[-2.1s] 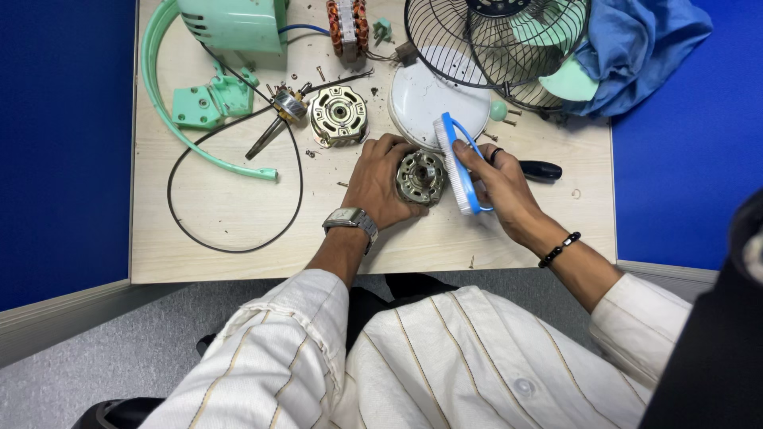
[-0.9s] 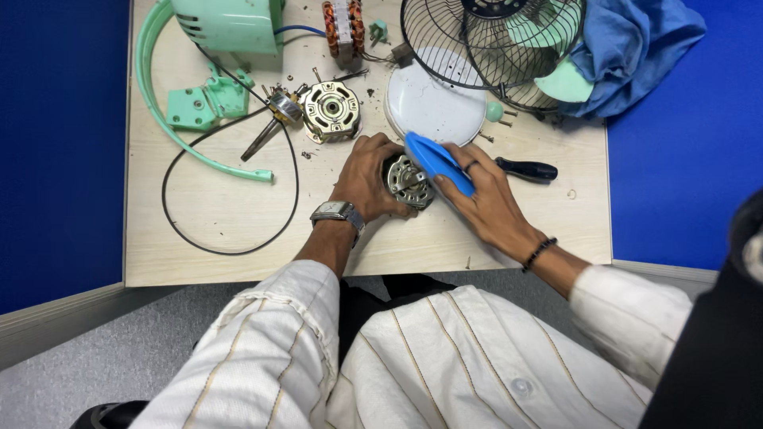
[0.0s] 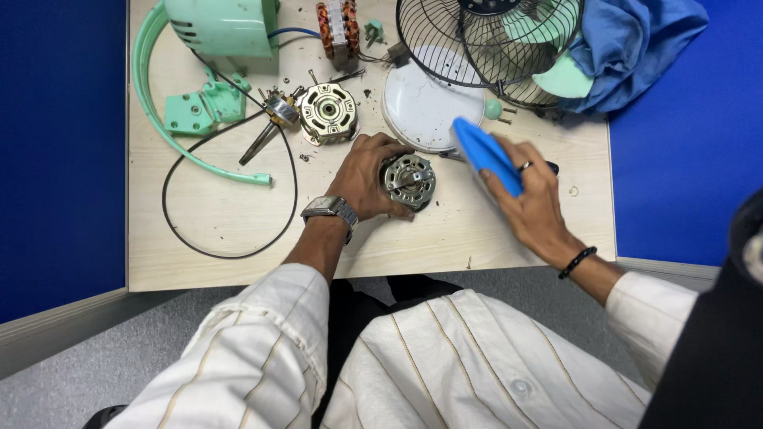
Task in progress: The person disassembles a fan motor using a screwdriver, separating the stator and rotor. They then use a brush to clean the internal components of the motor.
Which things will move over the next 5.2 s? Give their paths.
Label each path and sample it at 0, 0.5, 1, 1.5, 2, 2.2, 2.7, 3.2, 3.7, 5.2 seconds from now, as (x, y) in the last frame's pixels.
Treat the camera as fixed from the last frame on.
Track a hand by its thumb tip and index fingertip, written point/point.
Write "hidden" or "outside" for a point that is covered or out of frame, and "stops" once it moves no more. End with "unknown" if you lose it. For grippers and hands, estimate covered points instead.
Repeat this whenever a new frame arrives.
blue scrub brush: (486, 158) (467, 156) (439, 150) (450, 177) (419, 154) (434, 189) (495, 172) (624, 149) (684, 203) (684, 203)
black-handled screwdriver: (551, 168) (551, 168) (551, 168) (551, 168) (551, 168) (551, 168) (551, 168) (551, 168) (539, 155) (496, 145)
metal motor end cap with bracket: (408, 180) (414, 167) (404, 167) (402, 165) (389, 164) (391, 161) (391, 149) (403, 144) (404, 140) (408, 130)
left hand: (411, 224)/(410, 148) (427, 202)/(413, 117) (418, 205)/(393, 142) (415, 205)/(393, 143) (406, 197)/(385, 137) (405, 199)/(383, 138) (416, 188)/(368, 123) (413, 188)/(380, 115) (424, 171)/(402, 104) (426, 154)/(421, 120)
right hand: (485, 178)/(493, 141) (460, 178)/(466, 146) (425, 181)/(440, 133) (449, 203)/(456, 163) (412, 181)/(426, 131) (426, 214)/(433, 164) (483, 192)/(487, 151) (581, 143)/(585, 98) (560, 160)/(556, 129) (483, 119)/(532, 83)

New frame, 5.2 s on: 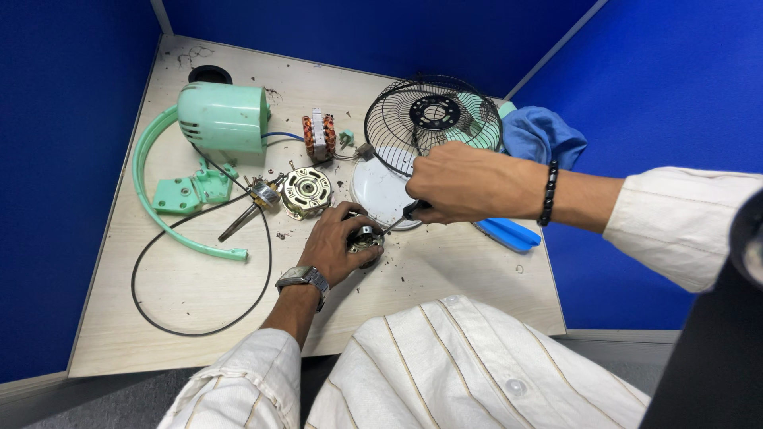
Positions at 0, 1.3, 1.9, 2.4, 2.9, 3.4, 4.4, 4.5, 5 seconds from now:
black-handled screwdriver: (408, 213) (402, 197) (407, 197) (415, 195) (401, 183) (405, 186) (413, 191) stops
left hand: (379, 254)/(373, 229) (387, 226)/(386, 212) (396, 220)/(397, 208) (404, 214)/(400, 200) (393, 210)/(384, 195) (397, 213)/(383, 202) (378, 237)/(379, 219) (376, 235)/(377, 224) (379, 230)/(369, 222)
right hand: (414, 219)/(441, 196) (426, 188)/(399, 180) (417, 193)/(405, 163) (398, 175)/(390, 146) (388, 171)/(383, 143) (397, 179)/(392, 139) (416, 188)/(421, 140) (419, 184)/(420, 145) (412, 187)/(422, 126)

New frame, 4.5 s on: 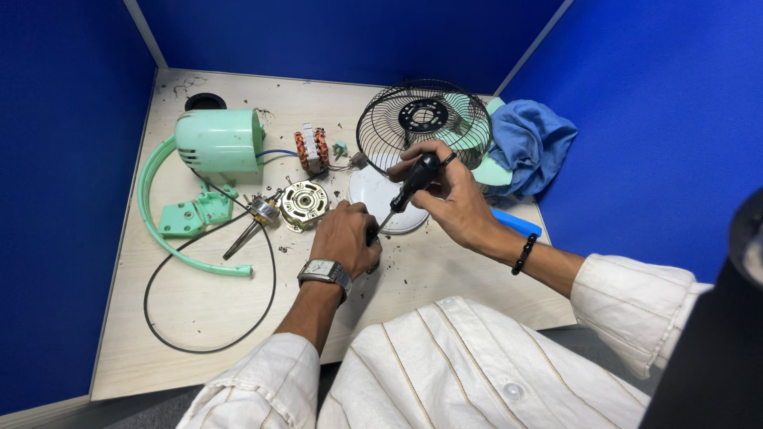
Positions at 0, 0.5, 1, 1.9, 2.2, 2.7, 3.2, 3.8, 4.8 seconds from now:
black-handled screwdriver: (401, 201) (395, 198) (433, 182) (452, 196) (477, 202) (488, 195) (449, 180) (336, 216) (330, 220)
metal motor end cap with bracket: (371, 244) (370, 252) (371, 256) (364, 253) (362, 245) (345, 243) (351, 242) (348, 247) (345, 247)
left hand: (372, 246)/(372, 235) (375, 241)/(364, 234) (376, 247)/(358, 243) (372, 238)/(355, 219) (365, 229)/(362, 220) (420, 235)/(430, 222) (371, 252)/(350, 219) (340, 271)/(327, 242) (337, 271)/(324, 243)
right hand: (404, 193)/(401, 153) (398, 196)/(400, 135) (435, 180)/(448, 115) (456, 193)/(474, 135) (482, 200)/(501, 144) (496, 190)/(517, 138) (457, 169)/(473, 120) (341, 211)/(334, 169) (333, 216)/(320, 174)

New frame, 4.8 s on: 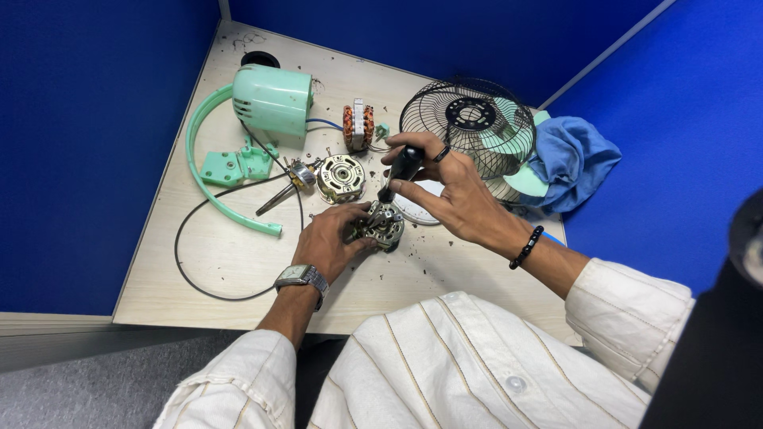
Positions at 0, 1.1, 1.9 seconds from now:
left hand: (373, 246)/(365, 217) (390, 217)/(387, 197) (381, 210)/(381, 196)

